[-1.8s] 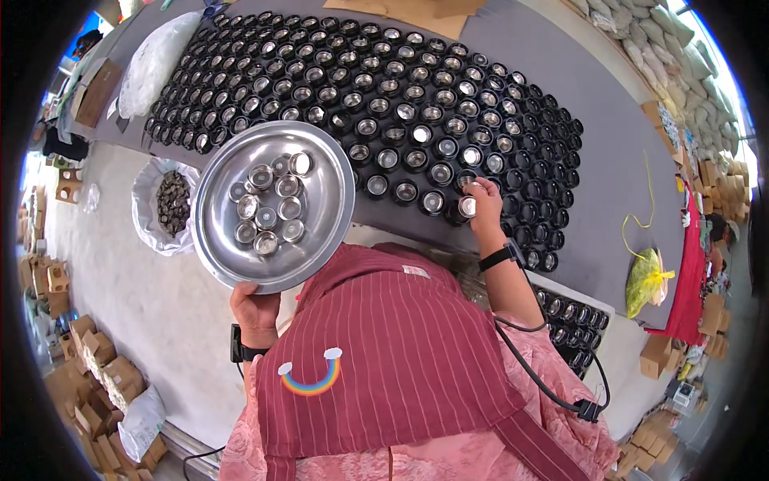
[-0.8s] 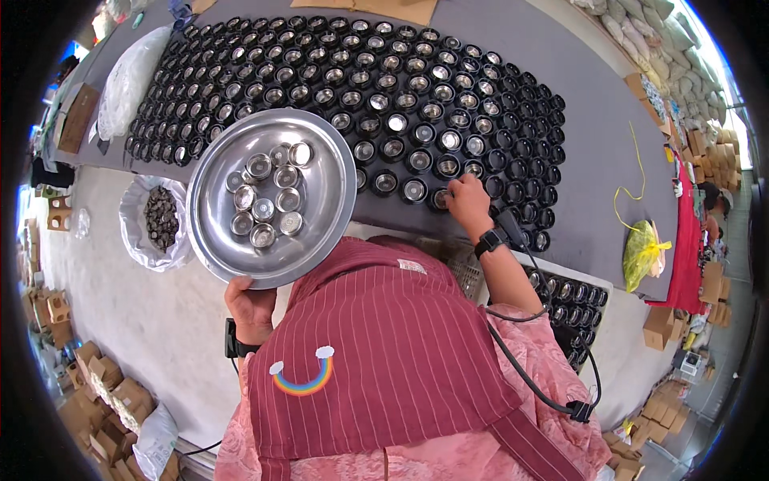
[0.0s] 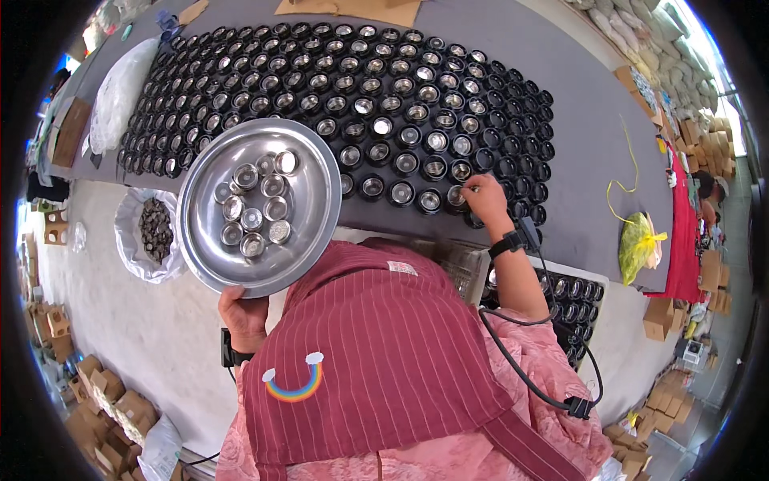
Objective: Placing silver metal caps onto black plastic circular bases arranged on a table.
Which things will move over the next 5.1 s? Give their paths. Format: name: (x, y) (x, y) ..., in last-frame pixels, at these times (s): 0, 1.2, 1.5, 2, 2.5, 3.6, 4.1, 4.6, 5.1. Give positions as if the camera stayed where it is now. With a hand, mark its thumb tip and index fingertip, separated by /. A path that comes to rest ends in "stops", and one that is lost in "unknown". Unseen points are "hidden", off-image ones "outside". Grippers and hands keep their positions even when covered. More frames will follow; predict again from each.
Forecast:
stainless steel bowl: (258, 207) (329, 186) (338, 181) (340, 177) (342, 173) (401, 169) (406, 173) (417, 177) (358, 169)
handful of silver metal caps: (466, 191) (517, 210) (520, 209) (528, 205) (535, 214) hidden hidden hidden hidden
handful of silver metal caps: hidden hidden hidden hidden hidden (384, 127) (394, 154) (412, 147) (513, 172)
left hand: (240, 289)/(238, 254) (282, 262)/(292, 228) (289, 258)/(298, 224) unknown
right hand: (465, 191)/(467, 188) (508, 215)/(518, 213) (519, 205)/(521, 205) (528, 200)/(530, 203) (544, 211)/(544, 208) (391, 162)/(377, 128) (398, 159)/(393, 151) (416, 145)/(416, 134) (516, 172)/(519, 169)

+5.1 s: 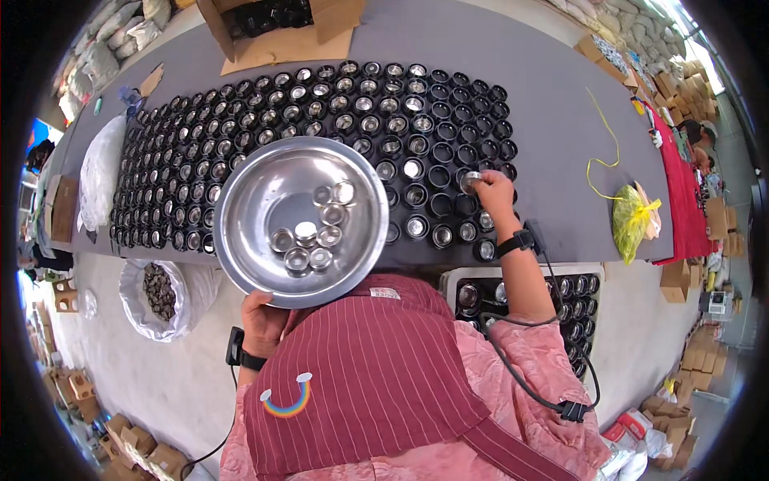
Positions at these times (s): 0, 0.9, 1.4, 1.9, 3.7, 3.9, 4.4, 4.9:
stainless steel bowl: (302, 222) (279, 231) (275, 234) (277, 230) (278, 217) (278, 217) (287, 212) (286, 217)
handful of silver metal caps: (471, 182) (480, 187) (464, 179) (474, 178) (516, 186) hidden hidden hidden
pair of silver metal caps: (339, 203) (311, 206) (307, 208) (308, 205) (310, 191) (310, 192) (320, 189) (310, 194)
left hand: (269, 297)/(280, 265) (253, 310)/(258, 278) (252, 315)/(257, 284) (252, 309)/(256, 279) (252, 294)/(253, 264) (252, 294)/(254, 266) (261, 295)/(274, 267) (276, 291)/(280, 253)
right hand: (474, 181)/(477, 177) (478, 187)/(477, 190) (461, 171)/(464, 175) (470, 171)/(474, 167) (509, 184)/(517, 183) (529, 177)/(526, 176) (494, 165)/(498, 161) (353, 200)/(318, 187)

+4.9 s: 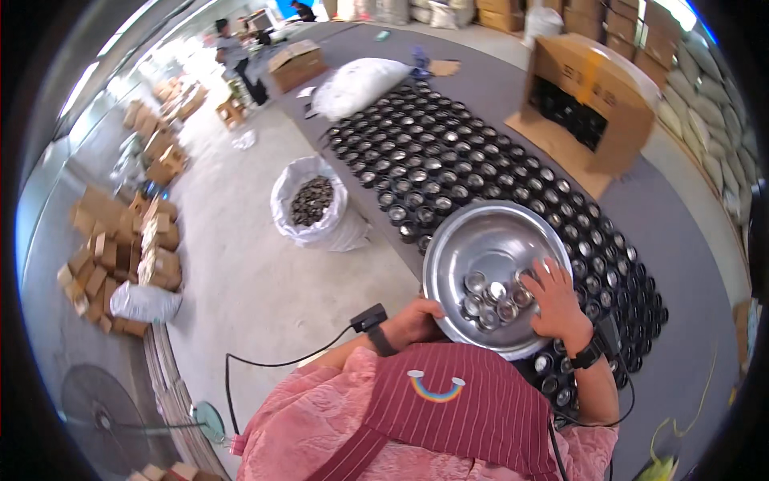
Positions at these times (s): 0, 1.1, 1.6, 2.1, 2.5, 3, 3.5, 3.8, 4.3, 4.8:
stainless steel bowl: (496, 279) (448, 281) (436, 278) (428, 270) (425, 265) (441, 266) (503, 258) (518, 253) (522, 253) (524, 255)
pair of silver metal caps: (524, 281) (485, 288) (492, 272) (524, 260) (536, 264) (581, 315) (620, 383) (622, 383) (626, 381) (629, 361)
silver metal cap: hidden hidden hidden hidden hidden hidden (511, 284) (528, 277) (531, 276) (536, 277)
silver metal cap: hidden hidden hidden hidden hidden hidden (500, 268) (516, 261) (520, 260) (526, 262)
silver metal cap: hidden hidden hidden hidden hidden hidden (484, 256) (502, 250) (507, 250) (513, 251)
silver metal cap: hidden hidden hidden hidden hidden hidden (492, 289) (510, 283) (514, 283) (521, 283)
silver metal cap: hidden hidden hidden hidden hidden hidden (478, 275) (497, 270) (502, 269) (509, 271)
left hand: (442, 313)/(466, 294) (405, 318)/(425, 287) (395, 313)/(416, 284) (390, 302)/(410, 276) (385, 299)/(406, 275) (395, 293)/(419, 289) (444, 275)/(464, 266) (463, 270)/(476, 260) (470, 271)/(482, 262) (474, 272)/(483, 262)
right hand: (537, 309)/(528, 281) (486, 302)/(492, 282) (484, 285)/(495, 262) (515, 274)/(526, 258) (524, 271)/(535, 263) (571, 322)/(577, 318) (614, 381)/(623, 387) (615, 383)/(623, 389) (632, 372)/(634, 372) (634, 357)/(636, 356)

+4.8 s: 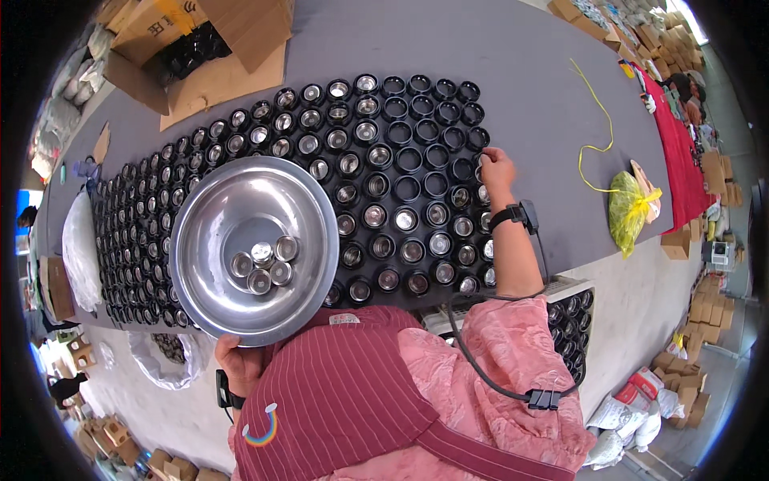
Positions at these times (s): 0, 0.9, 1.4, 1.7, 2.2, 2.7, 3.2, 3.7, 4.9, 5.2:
stainless steel bowl: (254, 251) (254, 253) (253, 253) (252, 253) (253, 249) (253, 244) (247, 233) (248, 231) (263, 232) (248, 235)
silver metal cap: (286, 248) (285, 242) (285, 239) (283, 239) (284, 236) (285, 232) (280, 217) (280, 213) (300, 218) (281, 219)
silver metal cap: (262, 254) (262, 248) (262, 248) (261, 249) (261, 245) (262, 241) (257, 225) (258, 221) (276, 223) (258, 225)
silver metal cap: (242, 265) (243, 261) (243, 260) (242, 260) (242, 257) (243, 253) (239, 238) (238, 234) (255, 234) (240, 238)
silver metal cap: (280, 273) (281, 266) (281, 262) (281, 264) (281, 260) (281, 255) (277, 240) (277, 237) (294, 241) (276, 242)
silver metal cap: (260, 281) (261, 277) (261, 276) (260, 277) (260, 273) (261, 269) (257, 252) (257, 249) (272, 252) (255, 254)
right hand: (484, 155)/(485, 150) (479, 169)/(478, 160) (429, 198)/(433, 186) (448, 163)/(446, 153) (470, 153)/(462, 143) (467, 129)/(456, 119) (460, 110)/(451, 102) (462, 108)/(452, 102) (354, 252)/(344, 243) (373, 287)/(365, 281)

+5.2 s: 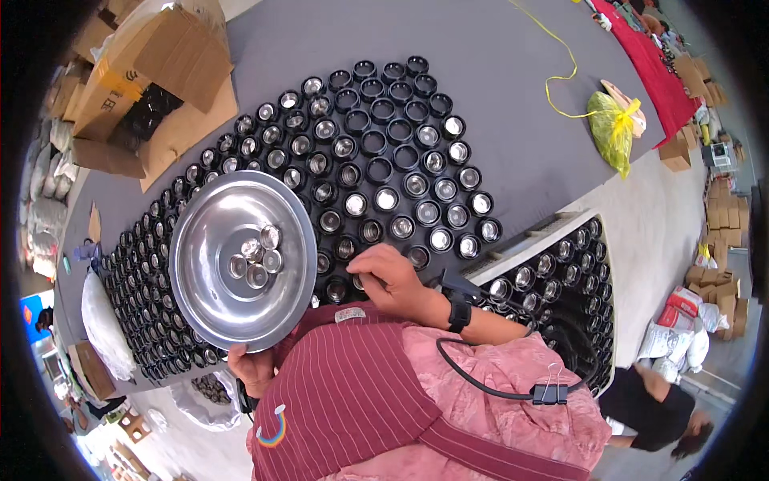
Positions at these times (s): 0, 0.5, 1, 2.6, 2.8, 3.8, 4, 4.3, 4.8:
stainless steel bowl: (244, 261) (238, 271) hidden (244, 269) (245, 267) (240, 268) (251, 258) (258, 254) (270, 266)
silver metal cap: (270, 237) (264, 248) hidden (267, 242) (268, 239) (261, 240) (273, 232) (284, 229) (285, 239)
silver metal cap: (251, 249) (248, 261) hidden (253, 258) (253, 254) (247, 255) (255, 247) (265, 239) (277, 255)
silver metal cap: (238, 266) (236, 276) hidden (241, 276) (242, 273) (238, 275) (246, 264) (253, 257) (270, 268)
silver metal cap: (272, 260) (267, 267) hidden (273, 266) (274, 264) (269, 265) (281, 256) (292, 252) (305, 268)
silver metal cap: (256, 277) (254, 284) hidden (261, 282) (261, 280) (256, 281) (266, 272) (276, 267) (290, 285)
right hand: (365, 273)/(354, 269) (373, 309)/(367, 303) (477, 255)/(473, 247) (460, 185)/(449, 170) (456, 172)/(444, 157) (423, 113)/(410, 97) (411, 93)/(403, 76) (300, 222)/(274, 205) (290, 252)/(272, 231)

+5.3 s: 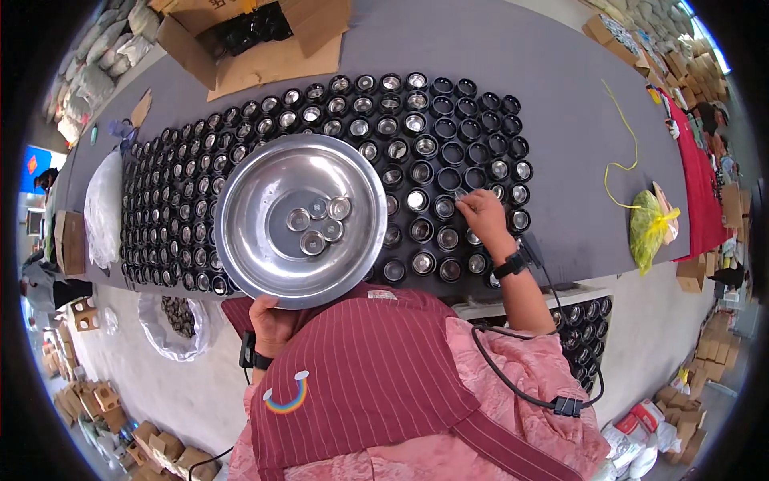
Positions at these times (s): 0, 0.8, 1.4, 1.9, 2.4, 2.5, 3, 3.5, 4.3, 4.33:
stainless steel bowl: (300, 221) (331, 222) (347, 215) (346, 217) (351, 215) stops
silver metal cap: (340, 208) (401, 199) (477, 177) stops
silver metal cap: (318, 208) (352, 212) (370, 208) (422, 172) (429, 143) stops
silver metal cap: (298, 220) (333, 219) (349, 215) (358, 207) (370, 201) (373, 199) (478, 153) stops
silver metal cap: (333, 230) (360, 234) (377, 230) (378, 232) (383, 229) (385, 231) (382, 229) (389, 227) hidden hidden
silver metal cap: (312, 243) (341, 245) (355, 241) (358, 239) (362, 238) (364, 237) (361, 238) (370, 235) (376, 214) (379, 212)
left hand: (272, 301)/(283, 267) (298, 297)/(311, 266) (311, 289)/(316, 263) (308, 291)/(318, 262) (313, 289)/(320, 265) (314, 288)/(323, 262) (310, 289)/(321, 264) (316, 285)/(322, 261) stops
right hand: (459, 204)/(463, 201) (402, 210)/(403, 179) (396, 208)/(396, 184) (417, 177)/(420, 170) (402, 182)/(402, 165) (375, 211)/(373, 187) (469, 157)/(479, 144) (391, 238)/(378, 215) (394, 197)/(388, 180) (385, 219)/(375, 198)

